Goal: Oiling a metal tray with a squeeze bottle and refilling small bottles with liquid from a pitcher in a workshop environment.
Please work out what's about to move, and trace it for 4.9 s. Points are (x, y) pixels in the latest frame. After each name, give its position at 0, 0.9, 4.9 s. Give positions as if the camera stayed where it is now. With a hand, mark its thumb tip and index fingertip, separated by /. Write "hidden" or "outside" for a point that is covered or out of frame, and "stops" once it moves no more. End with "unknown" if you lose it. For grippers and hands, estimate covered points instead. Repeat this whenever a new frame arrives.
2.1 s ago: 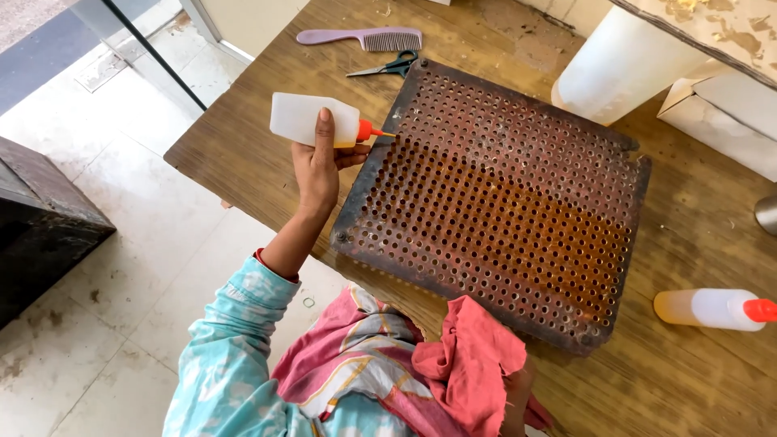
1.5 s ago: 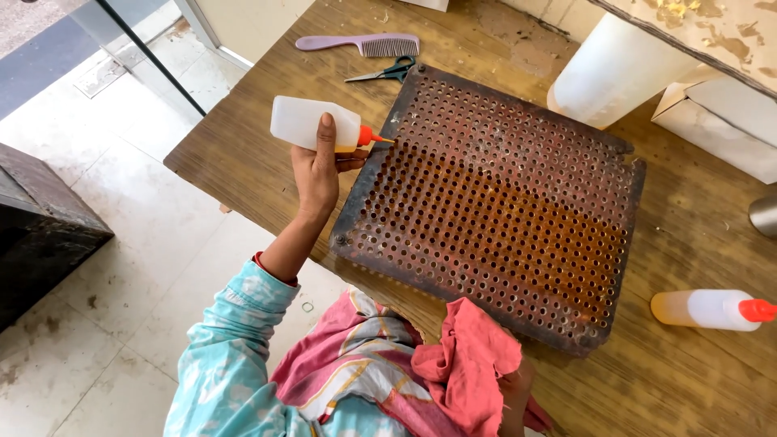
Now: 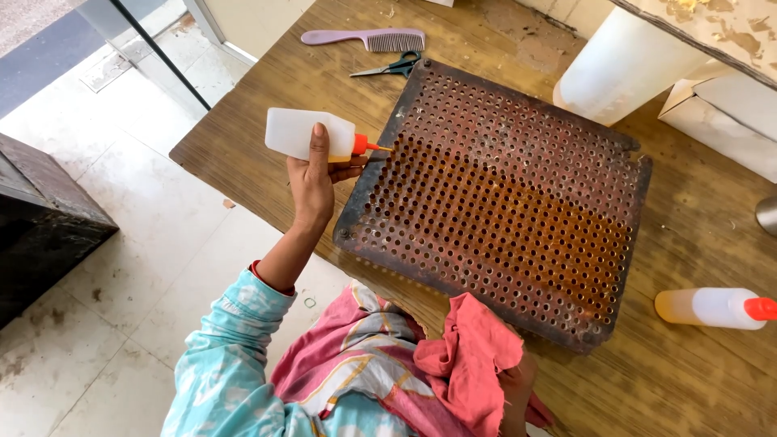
translucent squeeze bottle: (311, 135) (309, 142) (284, 179)
red nozzle cap: (363, 144) (361, 151) (339, 185)
left hand: (315, 129)/(339, 133) (313, 136)/(337, 139) (288, 173)/(312, 170)

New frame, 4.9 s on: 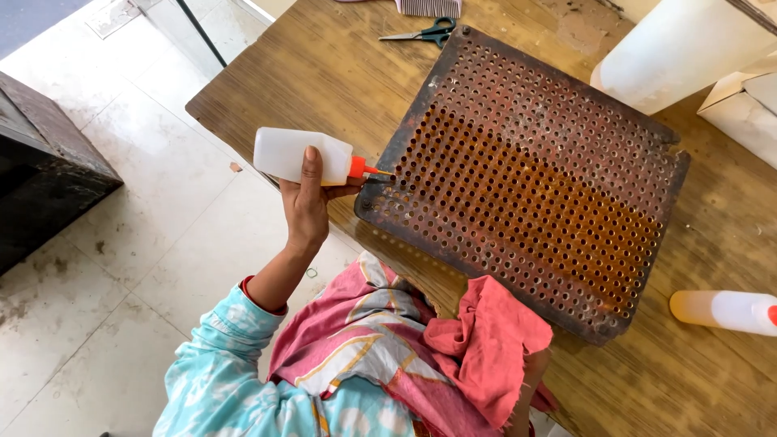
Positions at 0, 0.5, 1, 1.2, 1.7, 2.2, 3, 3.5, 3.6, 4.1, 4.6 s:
translucent squeeze bottle: (303, 157) (306, 158) (330, 140) (333, 133) (326, 130) (333, 141) stops
red nozzle cap: (361, 168) (362, 170) (351, 136) (339, 123) (319, 109) (316, 117) stops
perforated metal tray: (526, 182) (526, 182) (526, 182) (526, 182) (526, 182) (526, 182) (531, 184) (543, 175) (547, 172) (560, 181) (604, 187)
red cloth rag: hidden hidden (498, 343) (504, 343) (499, 359) (499, 365) (393, 220) (370, 228) (363, 234) (356, 255) (365, 260)
left hand: (308, 151)/(332, 149) (311, 153)/(332, 150) (321, 132)/(365, 145) (320, 130)/(367, 137) (303, 126)/(366, 130) (308, 265)/(351, 224) (392, 200)/(387, 182) (378, 212)/(378, 188) (374, 221)/(374, 196) (361, 231)/(380, 218) (362, 239)/(359, 202)

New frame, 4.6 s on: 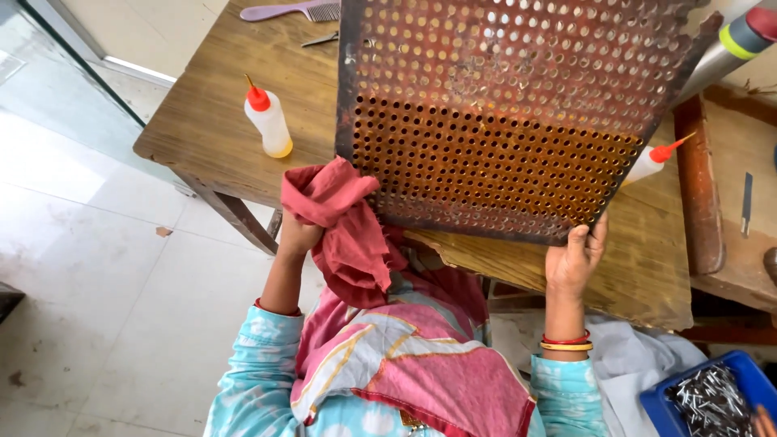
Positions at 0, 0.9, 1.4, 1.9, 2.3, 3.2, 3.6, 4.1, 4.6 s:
perforated metal tray: (504, 112) (565, 134) (674, 178) (680, 192) (643, 171) (661, 168) (696, 185) stops
red cloth rag: (342, 226) (387, 223) (459, 222) (485, 219) (479, 216) (477, 220) (483, 226) (482, 222) (476, 218)
left hand: (334, 207)/(321, 174) (377, 207)/(379, 181) (463, 193)/(470, 187) (498, 183)/(509, 164) (498, 173)/(501, 155) (493, 174)/(495, 155) (498, 186)/(497, 162) (498, 186)/(503, 168) (499, 180)/(497, 162)
right hand: (582, 229)/(593, 198) (639, 266)/(661, 236) (727, 329)/(762, 304) (748, 359)/outside (746, 337)/outside (739, 342)/(776, 324) (741, 340)/outside (754, 332)/outside (761, 334)/outside

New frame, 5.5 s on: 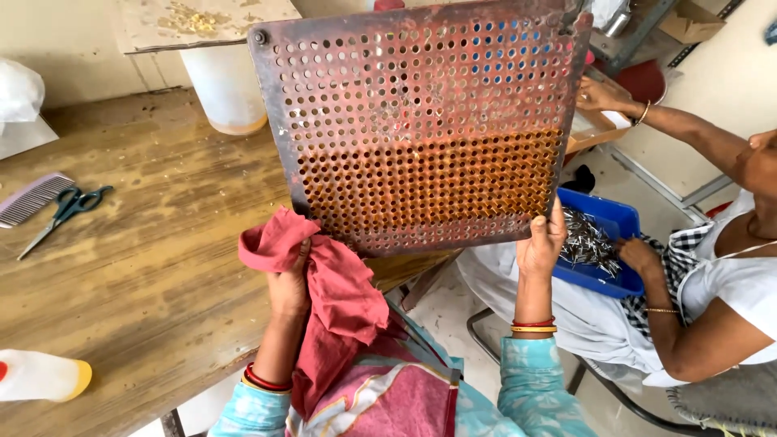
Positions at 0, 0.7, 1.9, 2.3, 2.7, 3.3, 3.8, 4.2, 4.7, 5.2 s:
perforated metal tray: (425, 134) (403, 151) (262, 222) (245, 221) (245, 221) (245, 221) (245, 221) (245, 221) (245, 221) (262, 211)
red cloth rag: (321, 282) (301, 312) (201, 379) (193, 378) (290, 392) (336, 349) (96, 247) (181, 218) (141, 276) (141, 257)
left hand: (302, 241)/(297, 230) (277, 286)/(272, 272) (164, 362)/(143, 353) (170, 379)/(133, 369) (347, 381)/(340, 331) (344, 378)/(333, 328) (153, 251)/(136, 224) (255, 229)/(256, 215) (115, 295)/(117, 244) (137, 266)/(117, 232)
right hand: (540, 219)/(547, 184) (531, 229)/(533, 188) (399, 220)/(389, 207) (393, 214)/(401, 183) (359, 356)/(326, 329) (364, 359)/(354, 321) (357, 270)/(380, 206) (373, 255)/(381, 205) (396, 211)/(417, 163) (379, 153)/(387, 122)

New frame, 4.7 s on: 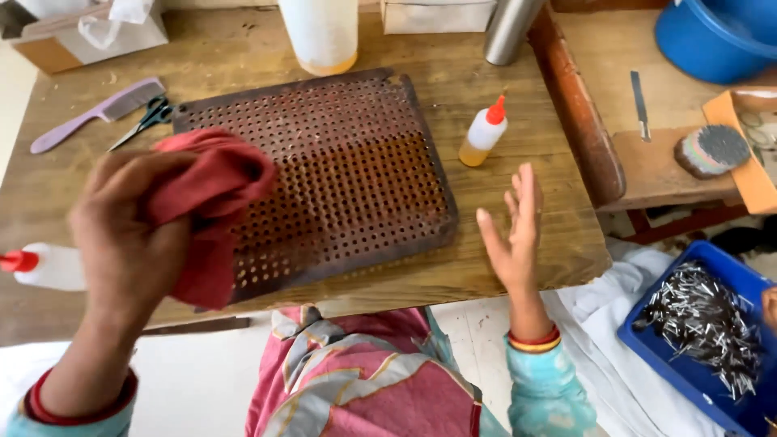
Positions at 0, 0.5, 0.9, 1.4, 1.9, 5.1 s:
perforated metal tray: (318, 178) (343, 163) (391, 148) (449, 138) (425, 125) (425, 125)
red cloth rag: (209, 194) (226, 168) (290, 139) (354, 121) (161, 131) (161, 131)
squeeze bottle with red nozzle and amber oil: (483, 136) (496, 132) (565, 113) (564, 127) (343, 148) (163, 207)
left hand: (180, 206)/(194, 160) (220, 175)/(214, 137) (284, 156)/(282, 127) (345, 127)/(342, 100) (255, 184)/(222, 132) unknown
right hand: (479, 213)/(527, 168) (489, 140)/(514, 106) (558, 116)/(580, 93) (565, 129)/(590, 100) (343, 161)/(336, 115) unknown

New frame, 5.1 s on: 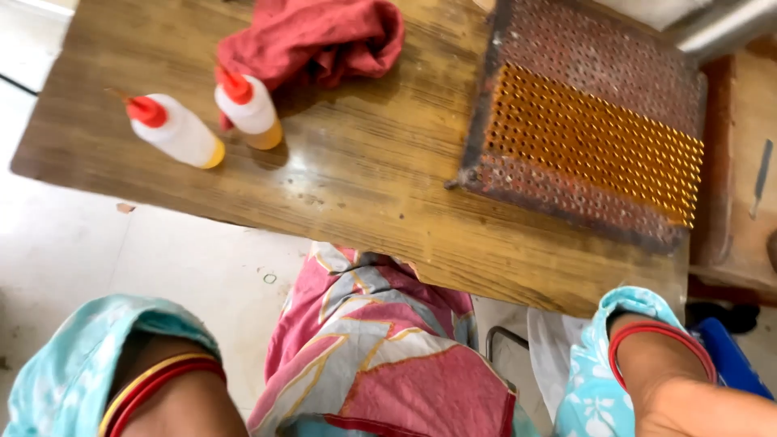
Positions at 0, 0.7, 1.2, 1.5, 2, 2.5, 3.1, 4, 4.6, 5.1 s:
translucent squeeze bottle: (181, 132) (223, 128) (274, 130) (376, 117) (434, 138) (434, 146) (417, 176) (389, 173) (381, 147) (372, 164)
red nozzle cap: (144, 110) (208, 107) (274, 111) (390, 88) (458, 108) (462, 116) (452, 139) (445, 90) (401, 165) hidden
squeeze bottle with red nozzle and amber oil: (250, 112) (275, 107) (237, 83) stops

